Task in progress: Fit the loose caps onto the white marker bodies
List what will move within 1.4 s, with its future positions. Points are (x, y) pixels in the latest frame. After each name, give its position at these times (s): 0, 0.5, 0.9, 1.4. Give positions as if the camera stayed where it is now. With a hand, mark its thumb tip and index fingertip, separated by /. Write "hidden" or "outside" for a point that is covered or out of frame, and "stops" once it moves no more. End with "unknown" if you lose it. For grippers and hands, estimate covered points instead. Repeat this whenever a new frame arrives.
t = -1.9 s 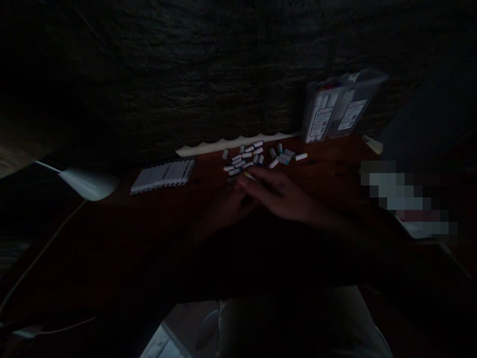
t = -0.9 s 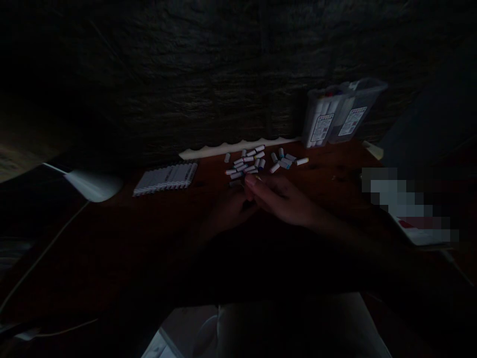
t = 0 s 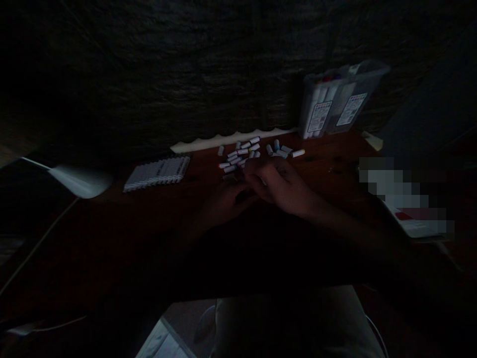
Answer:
right hand: (247, 158)/(260, 189) (240, 160)/(238, 180) (234, 168)/(237, 176) (238, 161)/(243, 184)

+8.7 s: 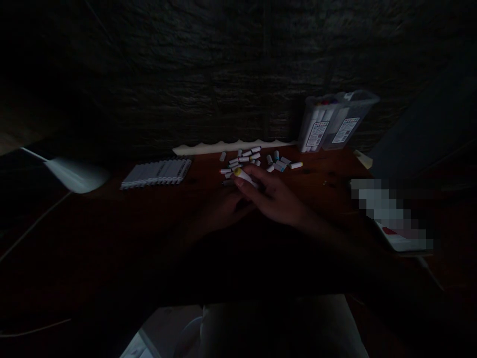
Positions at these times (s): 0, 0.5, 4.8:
white marker body: (258, 186) (256, 184) (246, 209)
white cap with yellow tip: (241, 174) (241, 172) (228, 208)
right hand: (237, 182)/(234, 179) (237, 181)/(233, 183) (226, 219)/(224, 214)

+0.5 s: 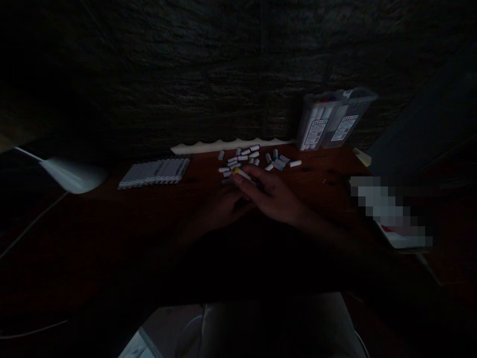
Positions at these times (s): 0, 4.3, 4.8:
white marker body: (256, 184) (245, 210) (245, 210)
white cap with yellow tip: (240, 172) (227, 209) (227, 209)
right hand: (236, 181)/(232, 184) (226, 219)/(224, 214) (224, 219)/(222, 214)

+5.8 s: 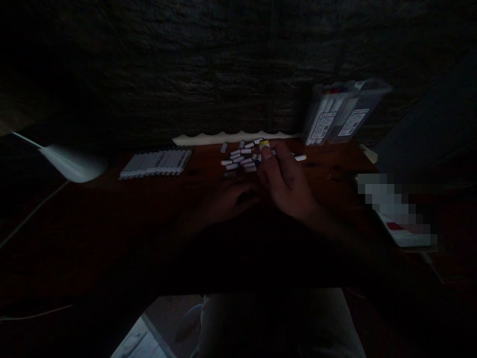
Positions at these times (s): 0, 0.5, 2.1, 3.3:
white marker body: (262, 197) (271, 195) (269, 184) (252, 165)
white cap with yellow tip: (265, 146) (262, 146) (268, 168) (275, 139)
left hand: (256, 200)/(259, 191) (256, 199)/(260, 192) (256, 199)/(260, 192) (247, 177)/(252, 173)
right hand: (266, 153)/(256, 159) (262, 152)/(257, 159) (265, 147)/(257, 176) (267, 140)/(270, 146)

